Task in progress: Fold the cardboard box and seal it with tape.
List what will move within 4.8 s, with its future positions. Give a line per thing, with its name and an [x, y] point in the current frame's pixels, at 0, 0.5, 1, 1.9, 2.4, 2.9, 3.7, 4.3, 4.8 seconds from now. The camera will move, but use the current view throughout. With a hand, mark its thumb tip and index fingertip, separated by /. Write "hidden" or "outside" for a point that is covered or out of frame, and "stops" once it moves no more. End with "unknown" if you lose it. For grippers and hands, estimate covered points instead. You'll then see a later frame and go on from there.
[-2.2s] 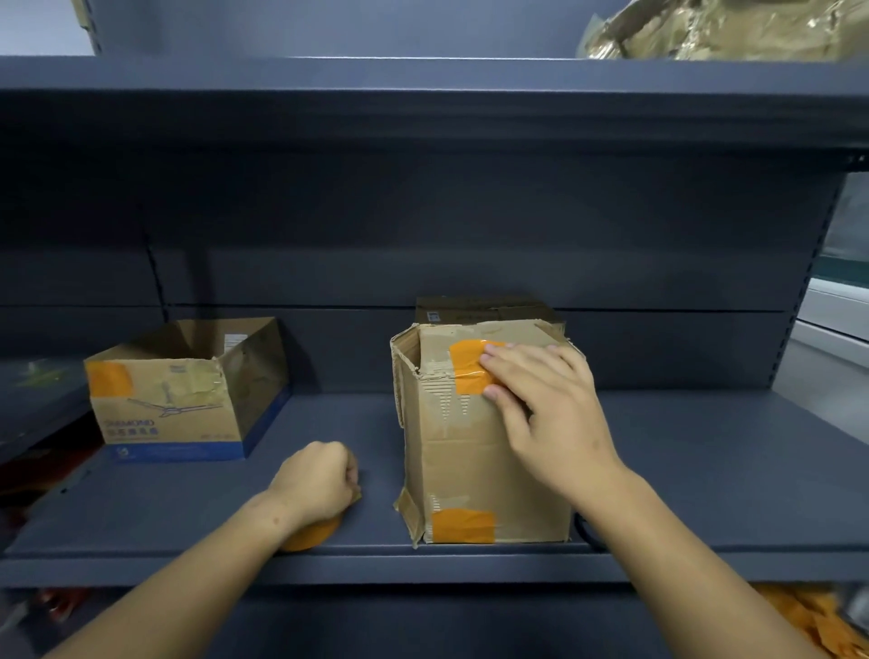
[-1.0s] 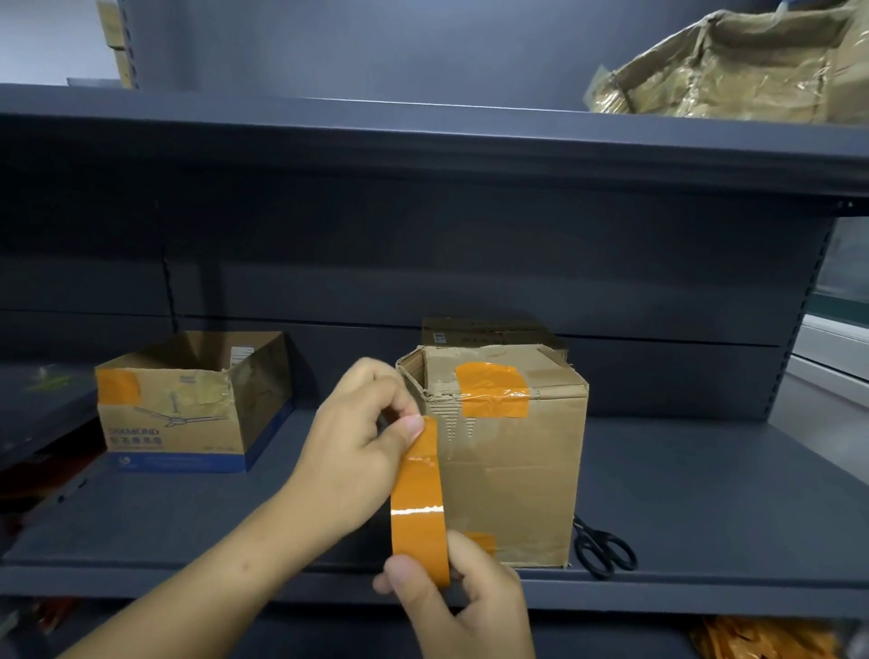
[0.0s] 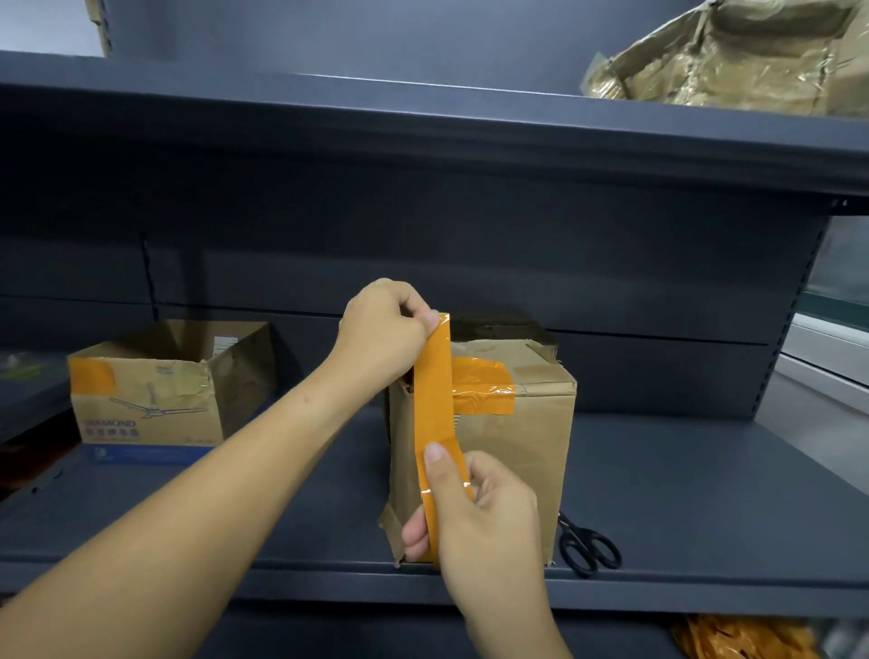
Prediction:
orange tape roll: [447, 505] [448, 511] [447, 506] [426, 518] [427, 523] [432, 520] [437, 523] [431, 533] [427, 525]
left hand: [430, 307]/[432, 321] [437, 333]/[439, 348] [430, 326]/[434, 338] [420, 348]/[429, 355] [437, 391]/[445, 382] [444, 392]/[448, 367] [446, 388]/[449, 359] [421, 434]/[407, 453] [423, 441]/[416, 435]
right hand: [434, 438]/[418, 477] [435, 452]/[422, 489] [432, 448]/[417, 481] [426, 470]/[404, 493] [427, 495]/[408, 482] [422, 512]/[427, 477] [434, 487]/[446, 466] [425, 506]/[446, 479] [591, 482]/[588, 495]

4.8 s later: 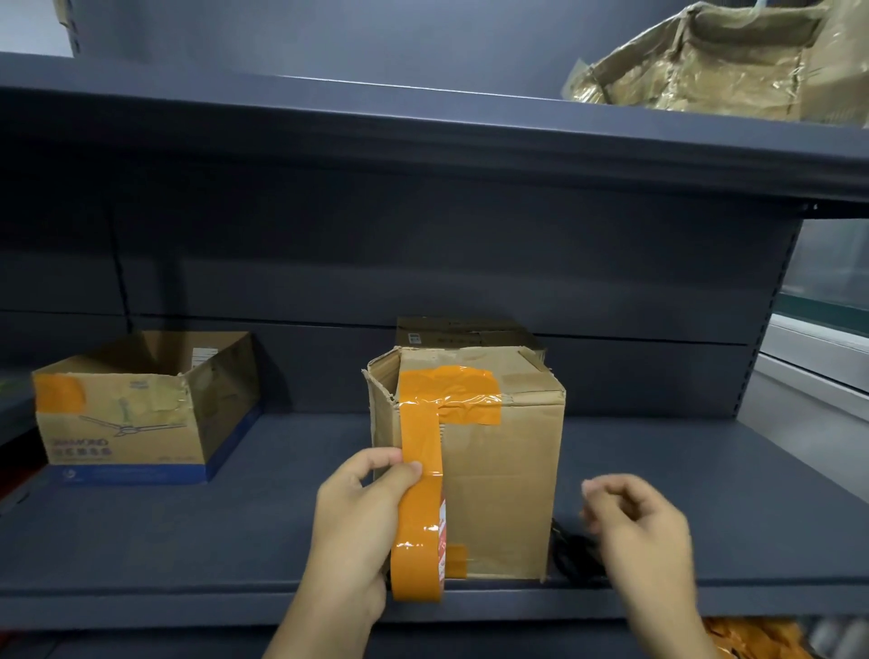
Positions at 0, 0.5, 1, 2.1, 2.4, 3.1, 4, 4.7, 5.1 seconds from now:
orange tape roll: [418, 541] [425, 543] [418, 541] [401, 542] [400, 540] [397, 547] stops
black-handled scissors: [576, 553] [575, 548] [646, 533] [544, 442] [525, 437] [534, 448] [489, 438] [486, 433] [484, 427]
left hand: [412, 453]/[405, 448] [417, 450]/[415, 453] [414, 447]/[411, 443] [400, 437]/[406, 447] [396, 438]/[403, 447] [397, 442]/[407, 452] [385, 443]/[396, 451] stops
right hand: [583, 489]/[580, 503] [568, 550]/[596, 557] [662, 561]/[681, 577] [569, 480]/[568, 468] [550, 476]/[558, 464] [565, 492]/[565, 478] [512, 477]/[520, 466] [514, 483]/[516, 458] [510, 473]/[514, 450]

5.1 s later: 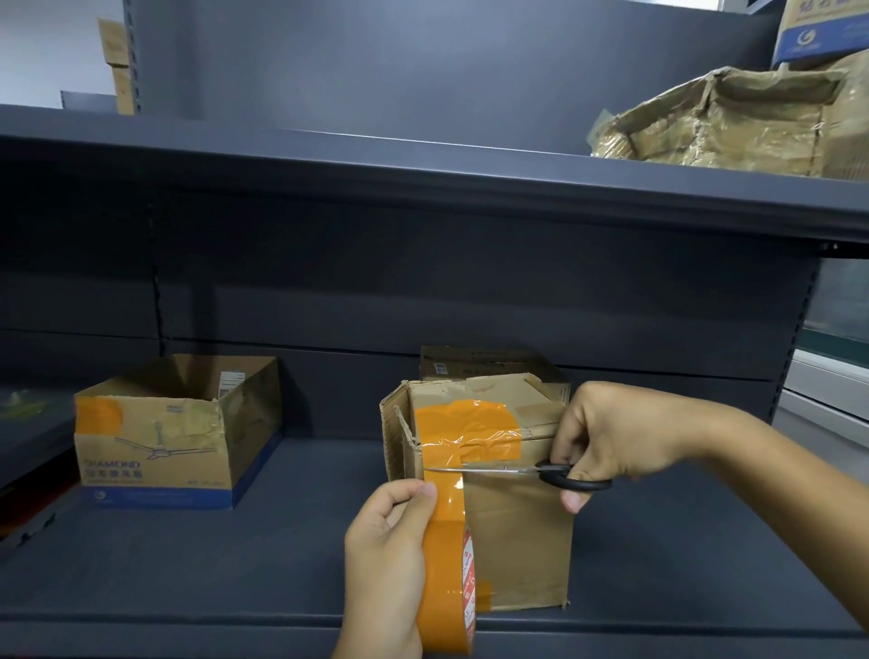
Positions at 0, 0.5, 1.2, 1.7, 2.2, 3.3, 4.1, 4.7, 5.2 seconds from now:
brown cardboard box with orange tape patches: [482, 493] [482, 493] [482, 493] [482, 493] [482, 493] [521, 494] [523, 492] [542, 496] [555, 522]
orange tape roll: [447, 588] [441, 586] [329, 571] [310, 575] [369, 539] [294, 575] stops
black-handled scissors: [540, 470] [542, 464] [604, 533] [639, 553] [632, 560] [615, 574] [615, 574] hidden hidden
left hand: [423, 478]/[432, 484] [425, 484]/[433, 493] [322, 488]/[307, 456] [322, 513]/[338, 495] [362, 521]/[357, 528] [446, 414]/[453, 389] [474, 443]/[464, 413] [483, 495]/[481, 456] [487, 604]/[441, 520]
right hand: [552, 512]/[554, 489] [560, 505]/[554, 485] [626, 591]/[612, 564] [629, 606]/[639, 583] [617, 591]/[644, 596] [515, 409]/[501, 390] [503, 426]/[488, 404] [521, 483]/[514, 444] [569, 607]/[551, 595]

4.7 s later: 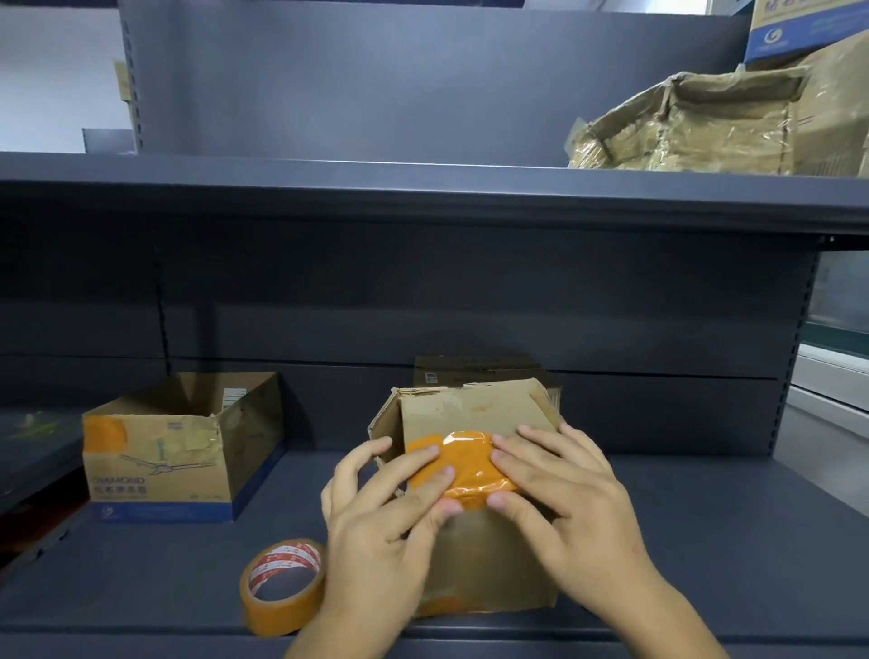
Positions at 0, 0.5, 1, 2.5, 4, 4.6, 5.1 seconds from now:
brown cardboard box with orange tape patches: [475, 496] [494, 520] [488, 552] [466, 564] [468, 558] [465, 567] [477, 563]
left hand: [452, 500]/[452, 462] [447, 607]/[411, 526] outside/[420, 569] [407, 569]/[398, 521] [407, 570]/[412, 533] [368, 536]/[382, 501] [357, 545]/[328, 544]
right hand: [492, 488]/[488, 449] [530, 610]/[520, 599] outside/[578, 577] [505, 580]/[500, 525] [499, 566]/[491, 530] [485, 575]/[487, 533] [488, 573]/[485, 536]

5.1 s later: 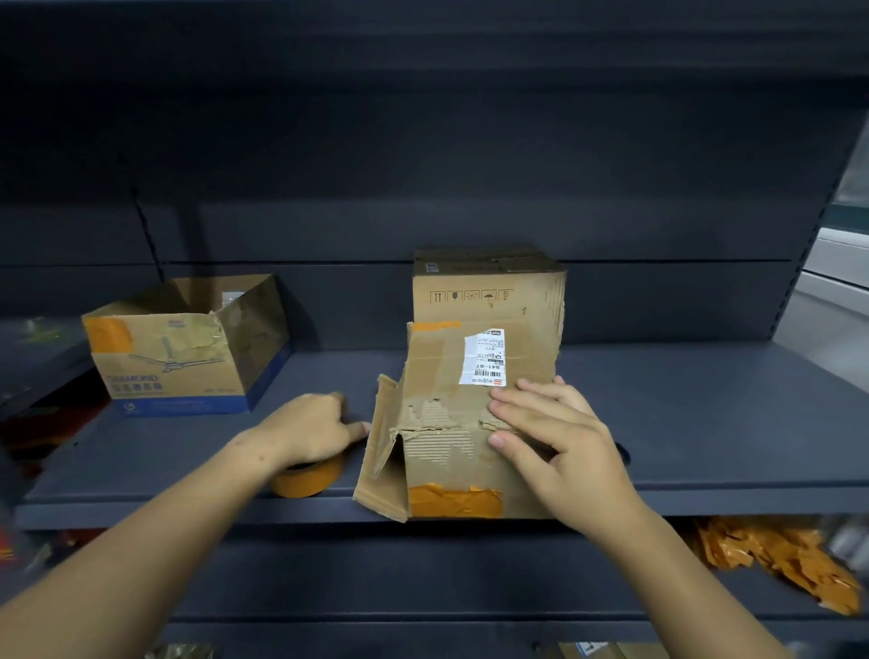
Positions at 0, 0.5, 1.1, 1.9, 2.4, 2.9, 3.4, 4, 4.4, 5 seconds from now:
orange tape roll: [307, 470] [304, 469] [282, 480] [484, 500] [493, 543] [492, 531] [493, 529] [495, 538] [491, 550] [487, 552]
left hand: [368, 424]/[341, 425] [332, 416]/[348, 424] [291, 391]/[286, 406] [458, 392]/[468, 402] [462, 358]/[479, 367] [469, 361]/[482, 371] [450, 370]/[470, 380] [501, 420]/[503, 402] [502, 424]/[498, 395] [494, 425]/[494, 370]
right hand: [492, 433]/[489, 404] [494, 430]/[490, 399] [491, 427]/[488, 402] [471, 496]/[447, 487] [490, 472]/[468, 526] [493, 487]/[477, 525] [490, 487]/[478, 529] [497, 506]/[470, 513] [492, 527]/[477, 521] [487, 513]/[475, 522]

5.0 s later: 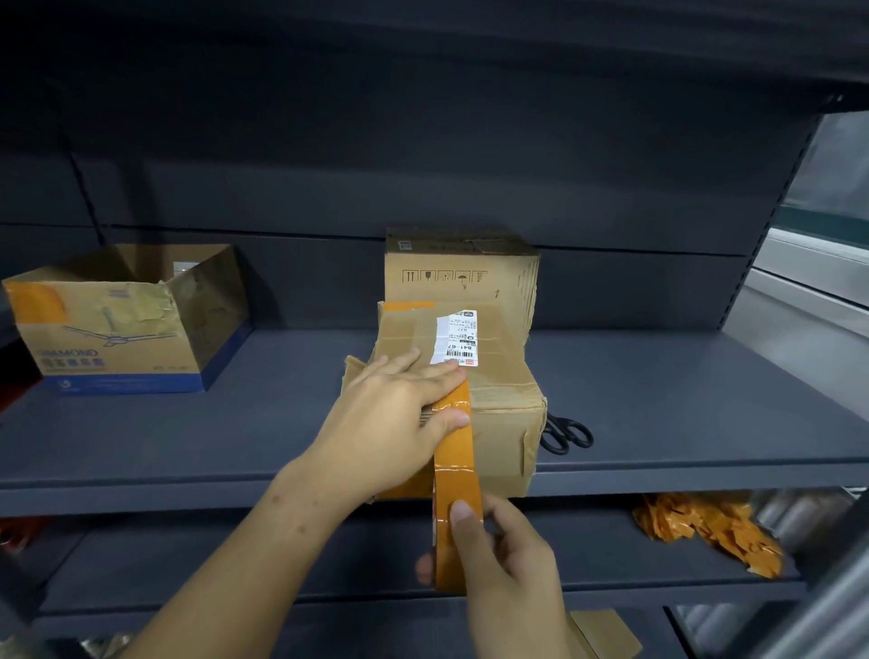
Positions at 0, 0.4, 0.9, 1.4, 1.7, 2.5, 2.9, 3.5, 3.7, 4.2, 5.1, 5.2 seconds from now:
orange tape roll: [458, 533] [459, 533] [461, 532] [458, 538] [455, 532] [452, 535] [453, 533] [453, 537] [453, 538] [446, 540] [405, 591] [405, 590]
black-handled scissors: [563, 432] [563, 432] [563, 432] [563, 432] [551, 432] [588, 433] [607, 399] [574, 443] [550, 441] [540, 443] [552, 468] [553, 479]
left hand: [467, 406]/[468, 351] [470, 408]/[466, 358] [435, 395]/[429, 390] [447, 448]/[462, 469] [445, 448]/[451, 445] [439, 436]/[439, 438] [437, 427]/[438, 437] [430, 428]/[439, 433] [431, 430]/[438, 435] [425, 431]/[429, 426] [408, 497]/[392, 459] [406, 499]/[392, 464]
right hand: [458, 494]/[446, 503] [462, 507]/[448, 502] [466, 499]/[450, 506] [450, 509]/[452, 540] [562, 419]/[562, 437] [602, 428]/[604, 441] [607, 436]/[616, 426] [595, 487]/[597, 464] [560, 478]/[566, 458] [550, 476]/[559, 457] [564, 504]/[565, 489] [568, 513]/[566, 497]

